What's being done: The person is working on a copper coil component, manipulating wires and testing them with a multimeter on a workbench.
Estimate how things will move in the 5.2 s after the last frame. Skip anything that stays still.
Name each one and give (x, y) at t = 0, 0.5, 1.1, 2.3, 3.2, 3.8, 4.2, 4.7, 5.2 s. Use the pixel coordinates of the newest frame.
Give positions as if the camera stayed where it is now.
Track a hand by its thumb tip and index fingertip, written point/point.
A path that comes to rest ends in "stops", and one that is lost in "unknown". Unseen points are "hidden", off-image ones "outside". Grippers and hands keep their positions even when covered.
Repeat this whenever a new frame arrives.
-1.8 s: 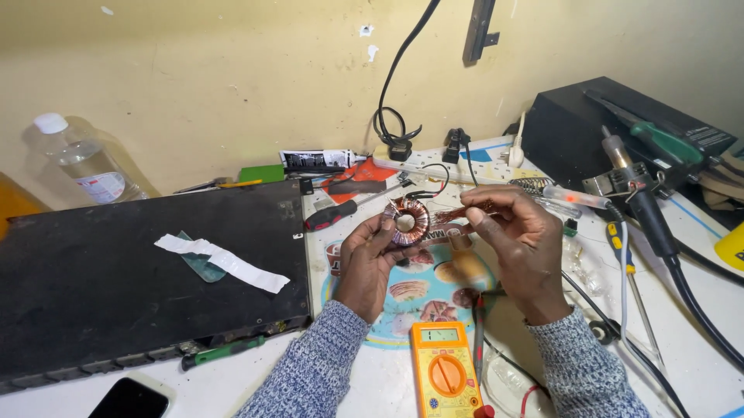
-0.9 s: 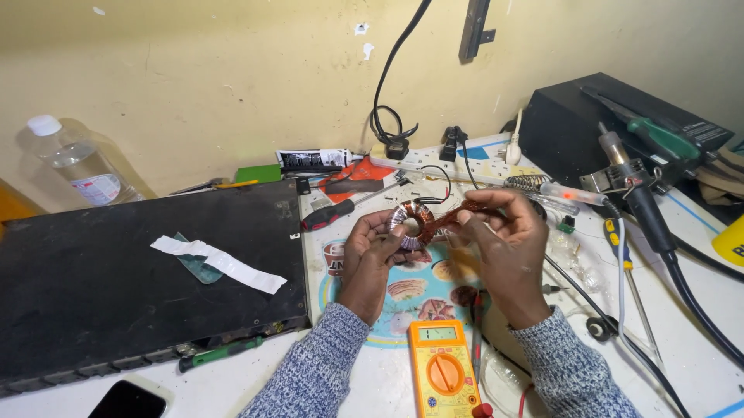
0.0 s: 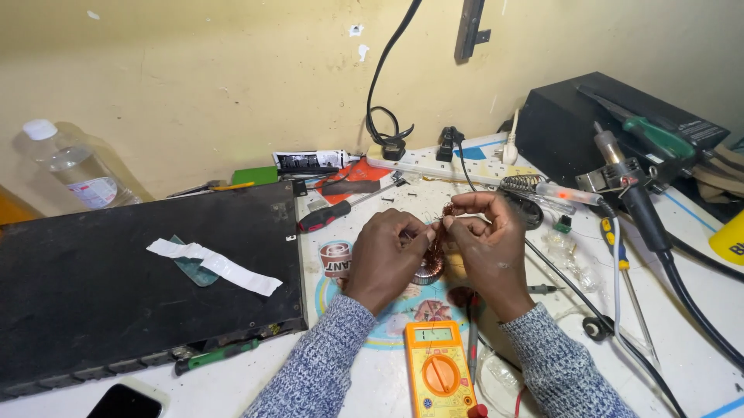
bundle of copper wire: (439, 236) (464, 233) (466, 235) (462, 244) (457, 259) (456, 262) (467, 269) (550, 271) (516, 262)
left hand: (430, 231)/(425, 237) (396, 215)/(401, 221) (437, 247)/(443, 241) (431, 251)/(432, 233) (431, 250)/(427, 230) (432, 254)/(428, 231) (429, 250)/(428, 230) (424, 252)/(443, 246) (462, 241)/(473, 238)
right hand: (448, 221)/(456, 198) (476, 220)/(478, 189) (481, 215)/(484, 188) (484, 231)/(479, 209) (474, 241)/(466, 225) (470, 242)/(463, 230) (473, 241)/(465, 228) (547, 236)/(538, 227) (523, 234)/(511, 216)

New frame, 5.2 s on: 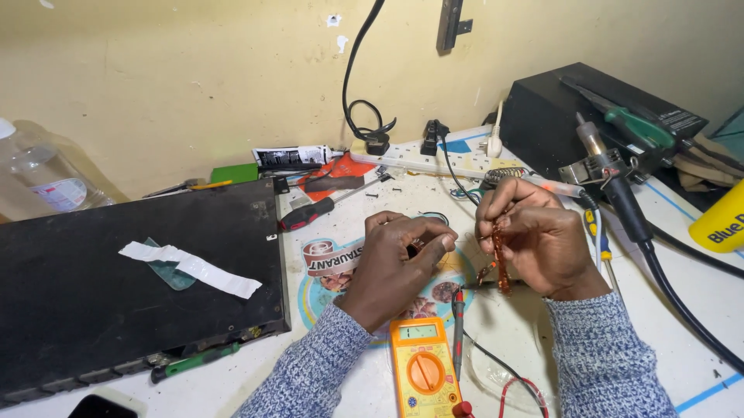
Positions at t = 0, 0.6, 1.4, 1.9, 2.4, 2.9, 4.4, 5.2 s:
bundle of copper wire: (500, 258) (450, 246) (435, 257) (436, 258) (463, 237) (367, 213) hidden (361, 379)
thin single wire strand: hidden hidden hidden hidden hidden (458, 195) (474, 215) (405, 214)
left hand: (445, 237)/(456, 235) (411, 225)/(432, 216) (416, 245)/(430, 221) (424, 243)/(429, 231) (450, 231)/(440, 188) (375, 226)/(386, 228) (449, 281)/(457, 274) (396, 184)/(406, 195)
right hand: (507, 229)/(495, 211) (460, 226)/(453, 207) (443, 233)/(447, 218) (441, 248)/(431, 228) (484, 223)/(496, 206) (476, 202)/(474, 186) (491, 189)/(512, 217) (427, 225)/(421, 254)

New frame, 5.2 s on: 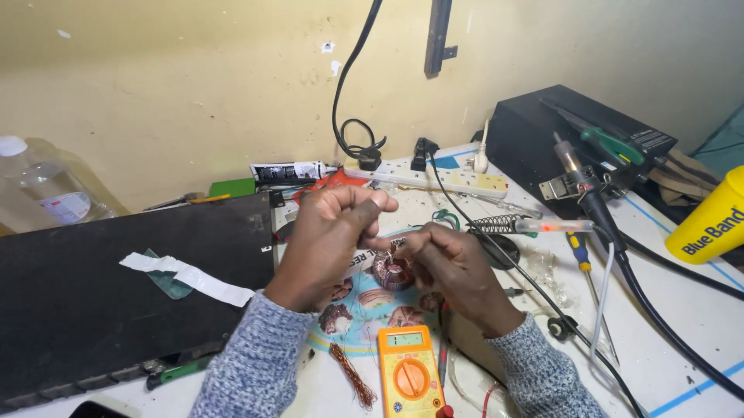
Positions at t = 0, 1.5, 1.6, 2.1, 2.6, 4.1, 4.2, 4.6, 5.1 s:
thin single wire strand: (389, 226) (441, 248) (445, 250) (423, 208) (400, 166) (404, 217) (401, 216) (392, 206) (390, 212)
left hand: (381, 199)/(390, 209) (415, 246)/(431, 252) (431, 253)/(440, 257) (433, 258)/(439, 262) (369, 191)/(366, 159) (400, 220)/(399, 217) (398, 216)/(397, 213) (382, 191)/(383, 192) (385, 196)/(377, 196)
right hand: (411, 236)/(405, 264) (638, 185)/(635, 164) (672, 176)/(649, 167) (685, 201)/(679, 204) (453, 166)/(443, 161) (411, 207)/(412, 217) (407, 210)/(408, 221) (398, 209)/(376, 215) (398, 214)/(384, 230)

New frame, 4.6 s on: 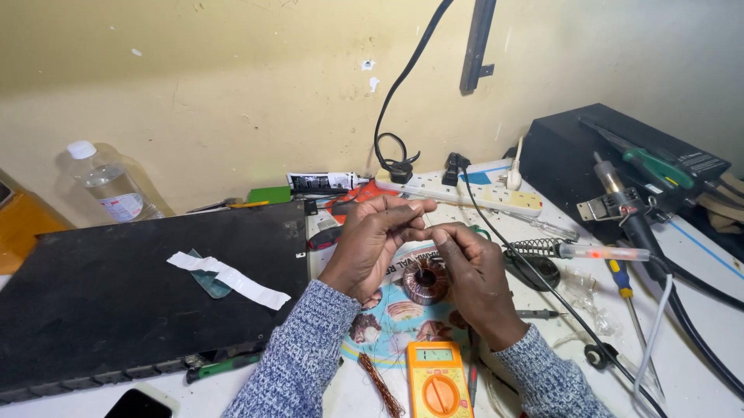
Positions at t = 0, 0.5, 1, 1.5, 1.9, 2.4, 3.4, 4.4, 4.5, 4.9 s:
thin single wire strand: (431, 221) (428, 227) (407, 224) (413, 223) (426, 237) (424, 216) (430, 236) (444, 250) (450, 249) (462, 245)
left hand: (421, 206)/(422, 207) (425, 211)/(415, 211) (383, 191)/(360, 186) (385, 203)/(381, 172) (418, 243)/(430, 238) (399, 216)/(404, 221) (423, 233)/(428, 229) (445, 262)/(451, 247) (449, 259)/(457, 247) (447, 269)/(452, 264)
right hand: (437, 225)/(414, 229) (436, 229)/(421, 244) (429, 240)/(417, 250) (432, 237)/(429, 233) (431, 238)/(429, 233) (542, 259)/(537, 232) (431, 239)/(434, 236) (442, 225)/(442, 231) (453, 219)/(452, 227) (480, 208)/(477, 216)

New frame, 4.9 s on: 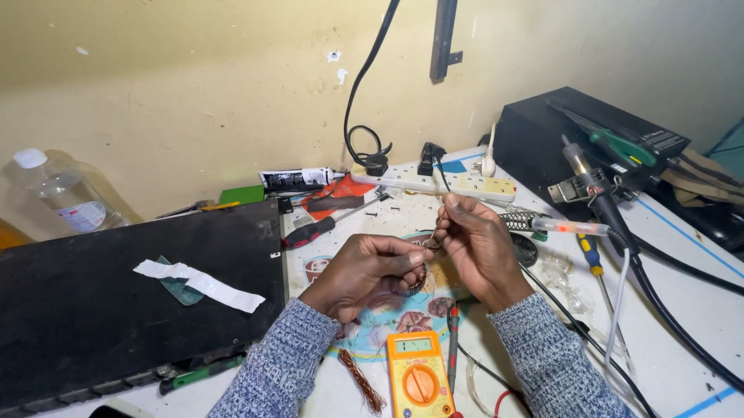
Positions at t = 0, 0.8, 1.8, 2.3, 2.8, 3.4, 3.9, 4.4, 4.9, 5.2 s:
thin single wire strand: (435, 235) (405, 227) (403, 235) (405, 237) (413, 240) (418, 236) (419, 236) (395, 237) (401, 231) (402, 229)
left hand: (420, 260)/(426, 255) (392, 229)/(403, 230) (396, 240)/(400, 241) (399, 236)/(399, 236) (409, 240)/(403, 232) (407, 243)/(409, 239) (409, 254)/(412, 246) (384, 236)/(388, 222) (391, 232)/(396, 231) (397, 226)/(402, 227)
right hand: (451, 196)/(448, 205) (414, 227)/(406, 220) (405, 241)/(406, 229) (409, 244)/(408, 233) (417, 242)/(412, 232) (430, 213)/(430, 219) (434, 210)/(435, 213) (397, 245)/(391, 223) (408, 233)/(402, 222) (410, 228)/(410, 224)

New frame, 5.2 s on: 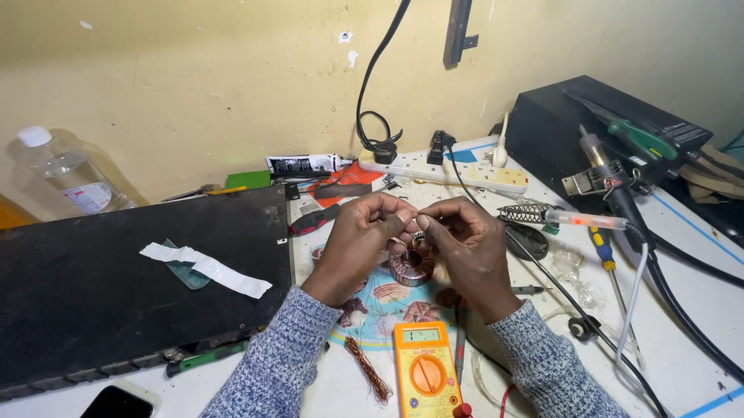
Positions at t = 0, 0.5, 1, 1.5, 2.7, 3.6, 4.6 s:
thin single wire strand: (415, 217) (417, 217) (428, 223) (431, 223) (409, 227) stops
left hand: (410, 215)/(415, 215) (416, 218)/(417, 216) (423, 229)/(425, 231) (426, 227)/(425, 238) (405, 232)/(412, 230) (408, 221)/(409, 218) (415, 226)/(416, 228)
right hand: (423, 217)/(423, 213) (421, 221)/(423, 217) (430, 228)/(426, 217) (439, 221)/(439, 215) (416, 236)/(410, 225) (420, 222)/(419, 216) (416, 224)/(415, 215)

